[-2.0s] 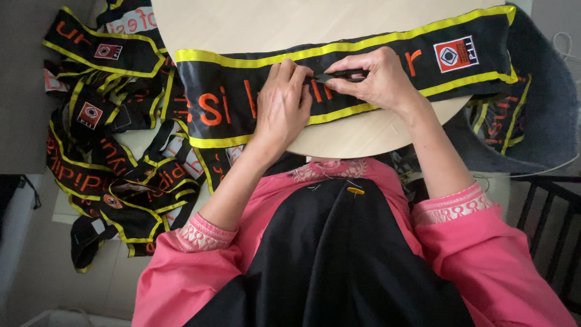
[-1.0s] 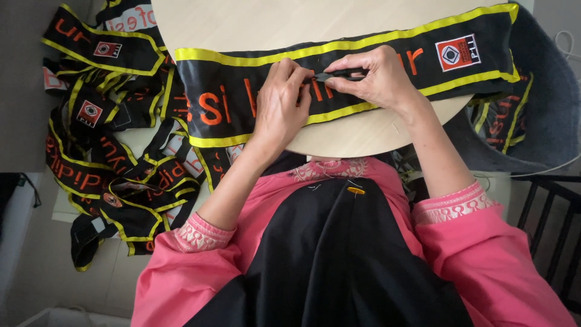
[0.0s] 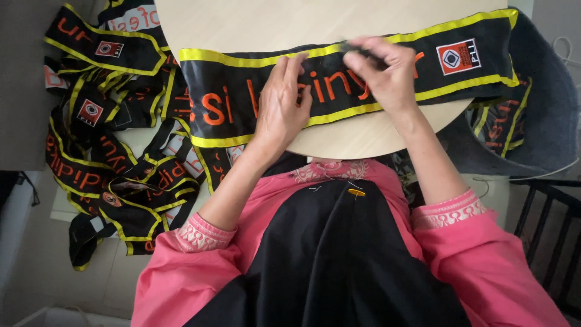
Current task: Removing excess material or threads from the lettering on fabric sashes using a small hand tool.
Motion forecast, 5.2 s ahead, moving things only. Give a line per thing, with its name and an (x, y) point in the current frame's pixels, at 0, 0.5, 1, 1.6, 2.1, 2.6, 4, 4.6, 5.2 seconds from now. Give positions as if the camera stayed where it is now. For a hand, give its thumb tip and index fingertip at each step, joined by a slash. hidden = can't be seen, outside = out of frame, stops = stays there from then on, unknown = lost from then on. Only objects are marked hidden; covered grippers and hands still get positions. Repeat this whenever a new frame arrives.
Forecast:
black sash with yellow trim and orange lettering: (339, 85) (340, 89) (336, 86) (341, 84) (341, 84) (341, 90) (369, 66) (366, 63) (366, 62)
small black thread snips: (365, 55) hidden hidden hidden (436, 41) hidden (429, 16) (363, 82) (356, 84)
left hand: (301, 86)/(307, 56) (278, 97)/(277, 36) (272, 83)/(266, 36) (283, 92)/(295, 49) (301, 87)/(309, 64) (370, 97)/(355, 47) (306, 101)/(299, 102) (324, 80)/(322, 83) (318, 80)/(320, 85)
right hand: (347, 57)/(344, 48) (352, 39)/(345, 27) (350, 42)/(343, 36) (381, 75)/(365, 73) (414, 47)/(415, 38) (398, 67)/(385, 61) (411, 16)/(416, 3) (347, 90)/(350, 74) (343, 93)/(346, 78)

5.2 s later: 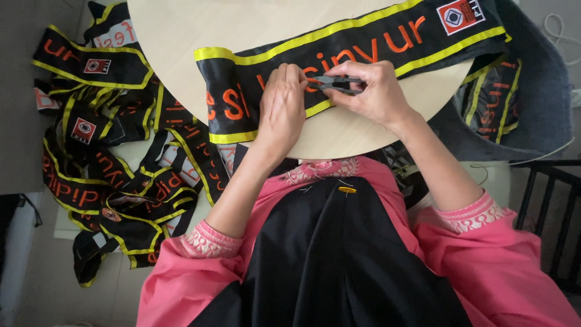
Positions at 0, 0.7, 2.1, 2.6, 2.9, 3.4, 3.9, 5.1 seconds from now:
small black thread snips: (336, 83) (335, 80) (332, 86) (333, 80) (332, 86) (328, 88) (322, 89) (333, 65)
left hand: (298, 81)/(300, 87) (306, 85)/(303, 88) (303, 80)/(304, 83) (298, 87)/(296, 90) (296, 88)/(293, 91) (294, 88)/(296, 92) (293, 88)/(293, 92) (331, 138)/(323, 110)
right hand: (324, 93)/(325, 78) (322, 90)/(322, 74) (315, 93)/(314, 83) (318, 87)/(317, 73) (318, 93)/(318, 80) (315, 96)/(314, 87) (304, 98)/(301, 85) (319, 72)/(320, 58)

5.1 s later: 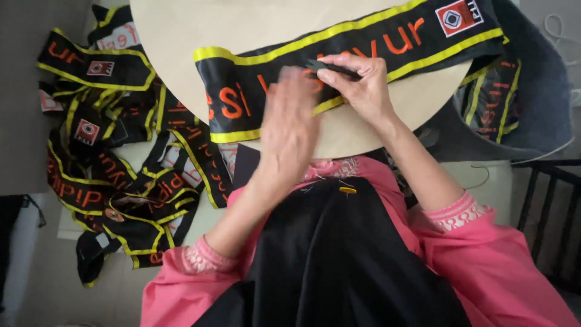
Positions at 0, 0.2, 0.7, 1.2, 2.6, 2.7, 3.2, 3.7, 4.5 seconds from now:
black sash with yellow trim and orange lettering: (343, 60) (345, 61) (346, 61) (345, 63) (346, 65) (345, 66) (346, 65) (338, 71) (375, 50)
small black thread snips: (332, 68) (333, 70) (333, 75) (331, 85) (329, 95) (328, 94) (325, 94) (342, 64) (377, 37)
left hand: (331, 140)/(322, 112) (320, 136)/(325, 133) (302, 95)/(295, 94) (293, 90)/(292, 94) (302, 91)/(296, 94) (301, 90)/(296, 94) (301, 90)/(295, 94) (260, 81)/(269, 83) (297, 71)/(298, 70)
right hand: (319, 75)/(319, 61) (319, 76)/(320, 63) (318, 81)/(318, 68) (318, 93)/(315, 78) (313, 102)/(317, 88) (312, 100)/(314, 87) (306, 98)/(307, 87) (326, 69)/(330, 53) (363, 41)/(367, 28)

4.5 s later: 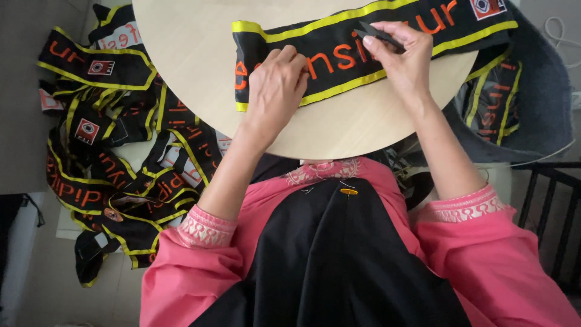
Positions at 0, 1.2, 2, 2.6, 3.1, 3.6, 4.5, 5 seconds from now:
black sash with yellow trim and orange lettering: (377, 49) (377, 42) (378, 43) (376, 43) (376, 43) (380, 39) (389, 47) (387, 47)
small black thread snips: (379, 35) (333, 70) (332, 72) (327, 72) (337, 63) (353, 60) (321, 88) (314, 92)
left hand: (299, 69)/(299, 68) (292, 64)/(299, 70) (293, 64)/(298, 71) (297, 63)/(296, 68) (290, 61)/(283, 69) (269, 103)/(273, 89) (271, 88)/(280, 91) (277, 86)/(279, 94)
right hand: (365, 40)/(369, 26) (318, 77)/(320, 63) (316, 78)/(317, 66) (310, 77)/(312, 66) (323, 68)/(325, 56) (339, 67)/(341, 53) (308, 99)/(308, 82) (300, 101)/(300, 86)

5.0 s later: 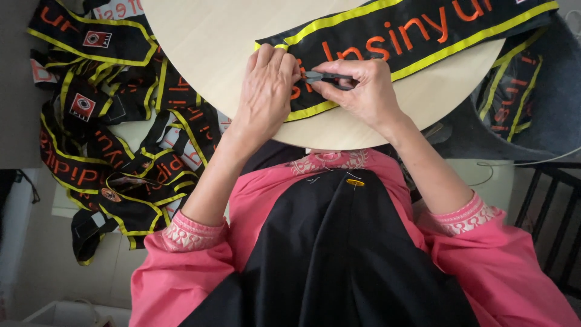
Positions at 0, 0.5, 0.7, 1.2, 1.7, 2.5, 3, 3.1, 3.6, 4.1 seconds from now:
small black thread snips: (328, 77) (324, 86) (325, 83) (320, 78) (332, 59) (332, 67) (328, 71) (330, 68) (329, 64) (331, 63)
left hand: (289, 69)/(290, 77) (292, 71)/(292, 79) (292, 70)/(291, 78) (287, 70)/(287, 74) (299, 54)/(300, 59) (292, 56)/(292, 62) (289, 49)/(288, 57) (289, 52)/(289, 57) (289, 51)/(289, 58) (291, 51)/(284, 66)
right hand: (312, 87)/(313, 70) (311, 85)/(311, 76) (310, 86)/(311, 77) (301, 83)/(302, 71) (319, 65)/(319, 53) (315, 77)/(317, 61) (313, 80)/(311, 67) (314, 77)/(313, 64) stops

